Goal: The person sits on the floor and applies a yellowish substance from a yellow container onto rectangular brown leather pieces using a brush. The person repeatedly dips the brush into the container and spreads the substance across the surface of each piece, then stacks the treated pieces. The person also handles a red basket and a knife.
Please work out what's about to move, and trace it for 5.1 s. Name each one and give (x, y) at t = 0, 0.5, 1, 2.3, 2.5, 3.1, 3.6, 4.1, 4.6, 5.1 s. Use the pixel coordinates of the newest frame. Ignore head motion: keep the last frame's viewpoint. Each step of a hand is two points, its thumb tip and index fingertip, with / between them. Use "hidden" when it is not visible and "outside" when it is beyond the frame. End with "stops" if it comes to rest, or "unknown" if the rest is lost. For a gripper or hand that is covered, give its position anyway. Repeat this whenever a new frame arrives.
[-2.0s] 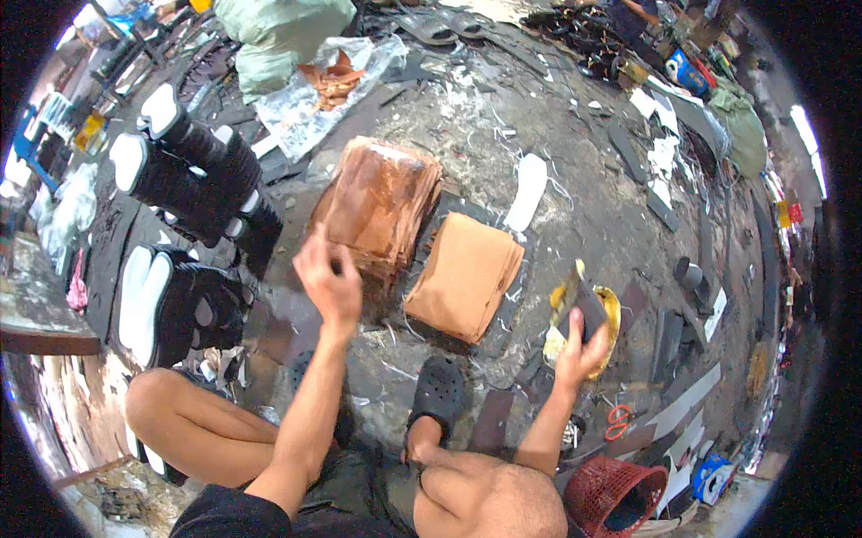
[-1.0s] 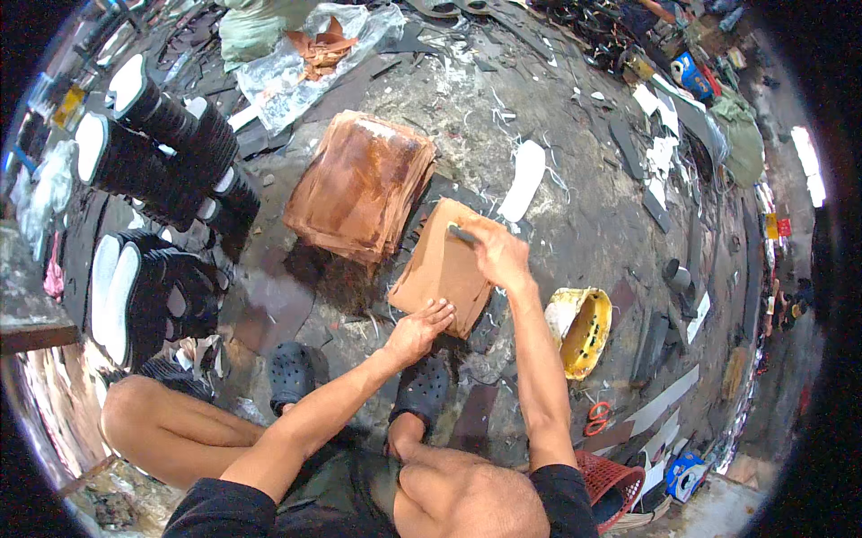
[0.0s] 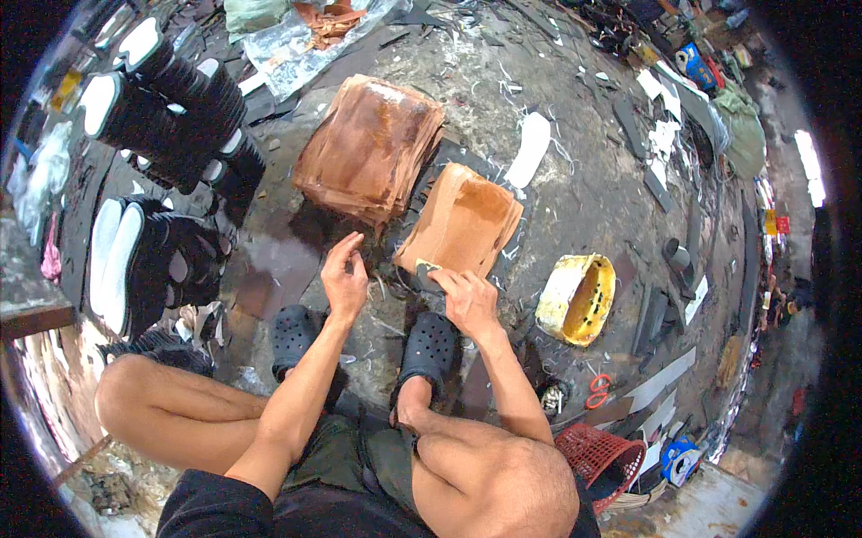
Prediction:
dark flat glue brush: (431, 274) (607, 243) (595, 260) (586, 268) (584, 265) (523, 204) (335, 136) (323, 147) (580, 192) (601, 300)
rectangular brown leather piece: (461, 226) (461, 226) (469, 229) (505, 133) (483, 40) (372, 142) stops
left hand: (356, 254)/(361, 238) (442, 284)/(459, 268) (445, 277)/(450, 274) (479, 85)/(481, 76) (447, 57)/(455, 46) (383, 262)/(369, 231) (451, 312)/(459, 281) (452, 303)/(452, 288) (451, 268)/(446, 260) (426, 264)/(408, 236)
right hand: (451, 289)/(435, 274) (599, 242)/(606, 232) (593, 265)/(601, 255) (582, 271)/(592, 263) (584, 270)/(592, 263) (522, 214)/(529, 193) (360, 148)/(345, 132) (338, 174)/(320, 163) (593, 218)/(603, 178) (597, 304)/(616, 297)

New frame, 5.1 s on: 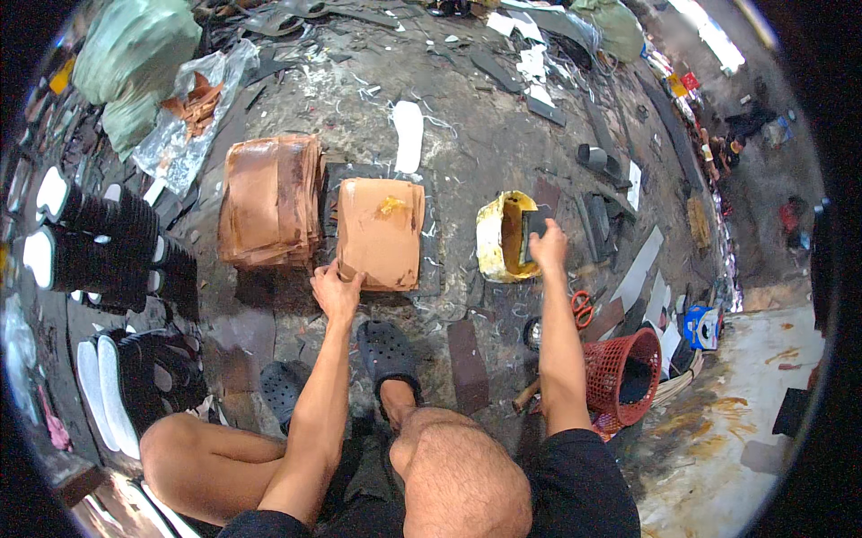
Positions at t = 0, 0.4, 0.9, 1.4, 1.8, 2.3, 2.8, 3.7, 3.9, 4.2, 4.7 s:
dark flat glue brush: (533, 229) (563, 272) (515, 187) (424, 202) (414, 196) (342, 203) (347, 234) (392, 205) (410, 219) (400, 205) (379, 275)
left hand: (363, 277)/(337, 261) (354, 274)/(339, 264) (371, 294)/(376, 272) (389, 298)/(393, 275) (391, 300)/(394, 277) (392, 300)/(395, 278) (393, 302)/(396, 271) (390, 304)/(399, 281) (389, 302)/(397, 276) (383, 290)/(388, 266) (342, 284)/(337, 273)
right hand: (531, 233)/(546, 219) (568, 267)/(573, 248) (527, 189)/(535, 167) (420, 214)/(433, 199) (420, 201)/(425, 183) (357, 202)/(346, 197) (367, 229)/(357, 221) (406, 200)/(391, 204) (429, 220)/(412, 212) (414, 209)/(409, 190) (398, 274)/(379, 268)

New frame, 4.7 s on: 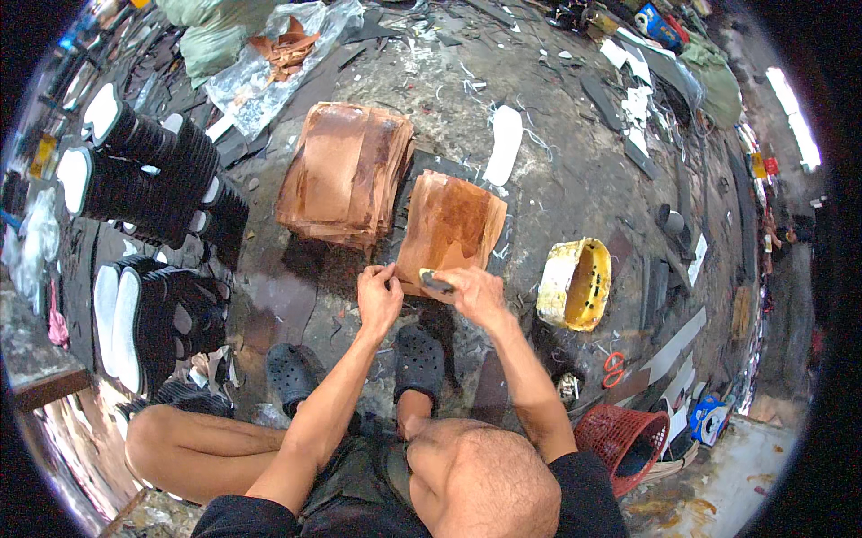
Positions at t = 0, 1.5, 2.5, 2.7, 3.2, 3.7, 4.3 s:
dark flat glue brush: (436, 282) (487, 213) (398, 287) (424, 268) (466, 191) (480, 189) (490, 199)
rectangular brown leather piece: (450, 233) (348, 169) stops
left hand: (396, 279)/(393, 266) (429, 307)/(443, 285) (463, 359)/(471, 342) (462, 346)/(466, 331) (445, 311)/(456, 289) (445, 309)/(459, 285) (402, 291)/(393, 271)
right hand: (455, 288)/(439, 276) (489, 225)/(500, 210) (418, 289)/(403, 279) (439, 279)/(430, 257) (486, 204)/(464, 186) (495, 201)/(481, 186) (496, 208)/(496, 186)

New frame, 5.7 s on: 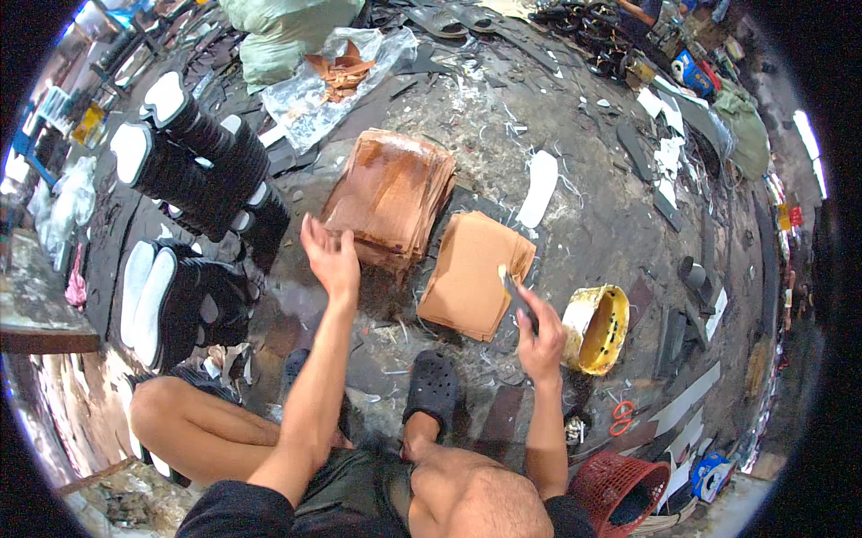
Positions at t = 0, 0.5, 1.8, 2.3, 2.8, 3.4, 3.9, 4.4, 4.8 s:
dark flat glue brush: (517, 296) (426, 198) (484, 219) (454, 299) (506, 235) (496, 249) (465, 329) (501, 322) (505, 256)
rectangular brown leather piece: (474, 274) (474, 274) (474, 274) (474, 274) (474, 274) (474, 274) (485, 272) (396, 172) (399, 192)
left hand: (355, 236)/(322, 218) (457, 346)/(467, 320) (463, 326)/(479, 305) (477, 369)/(488, 353) (466, 342)/(482, 322) (467, 334)/(485, 312) (444, 301)/(433, 286) (359, 215)/(331, 197) (466, 339)/(478, 321)
right hand: (530, 323)/(525, 295) (447, 234)/(433, 208) (492, 231)/(480, 218) (468, 304)/(458, 286) (514, 255)/(498, 240) (511, 262)/(499, 247) (472, 346)/(459, 333) (520, 349)/(513, 320) (501, 271)/(497, 249)

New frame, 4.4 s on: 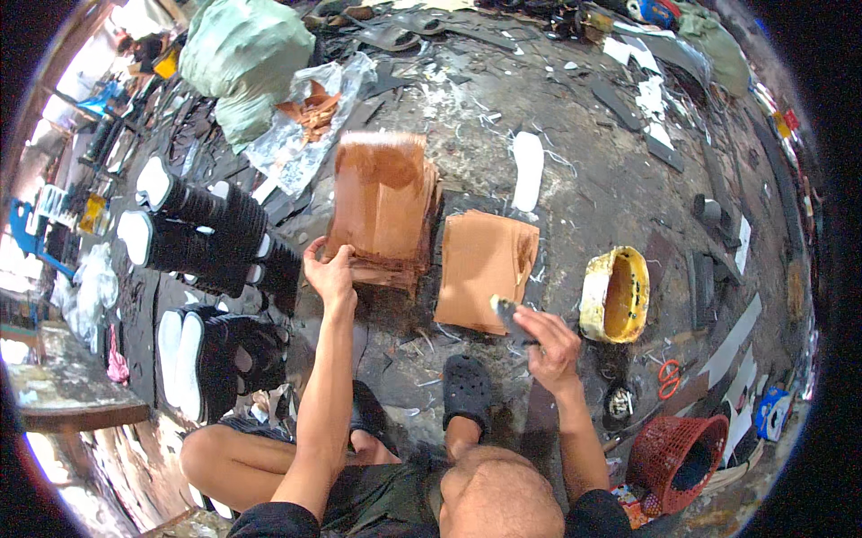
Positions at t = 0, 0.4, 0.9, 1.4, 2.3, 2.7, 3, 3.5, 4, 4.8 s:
dark flat glue brush: (510, 317) (505, 250) (669, 288) (632, 289) (552, 227) (529, 241) (469, 222) (484, 230) (458, 296) (507, 248)
rectangular brown leather piece: (379, 199) (386, 216) stops
left hand: (353, 248)/(325, 238) (487, 341)/(494, 320) (475, 298)/(446, 260) (475, 297)/(440, 247) (473, 335)/(487, 313) (482, 339)/(492, 318) (487, 339)/(497, 316) (491, 337)/(506, 306) (508, 369)/(516, 349) (497, 333)/(509, 311)
right hand: (536, 339)/(521, 312) (505, 266)/(494, 245) (666, 299)/(679, 285) (635, 297)/(650, 284) (562, 233)/(569, 210) (521, 250)/(534, 230) (489, 230)/(479, 220) (499, 235)/(487, 227) (475, 306)/(462, 290) (518, 248)/(505, 235)

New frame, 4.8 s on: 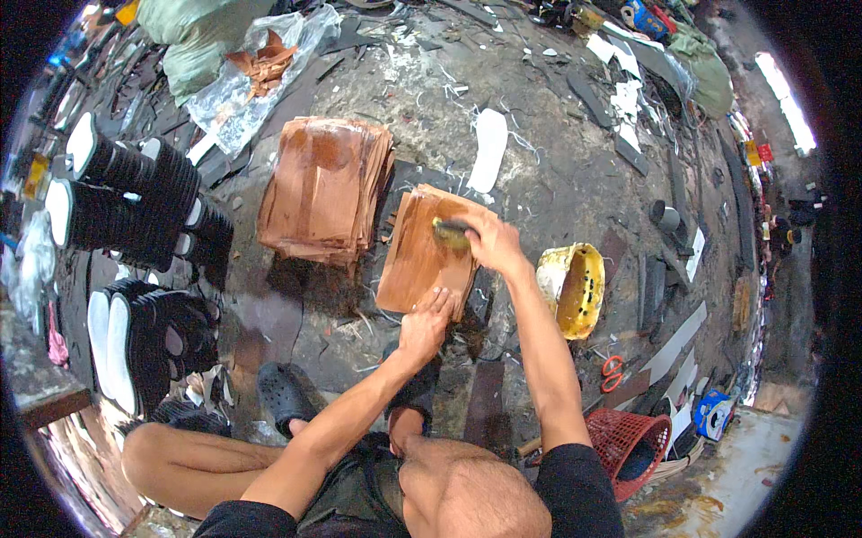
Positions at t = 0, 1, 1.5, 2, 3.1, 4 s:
dark flat glue brush: (454, 230) (448, 329) (484, 240) (480, 234) (412, 232) (431, 216)
rectangular brown leather piece: (430, 253) (416, 183) (321, 190) stops
left hand: (437, 318)/(450, 296) (352, 244)/(333, 237) (392, 298)/(386, 276) (422, 327)/(430, 306) (434, 329)/(447, 305) (436, 323)/(447, 303)
right hand: (466, 231)/(453, 216) (471, 349)/(452, 332) (490, 247)/(488, 225) (479, 245)/(490, 226) (432, 236)/(420, 223) (454, 229)/(436, 209)

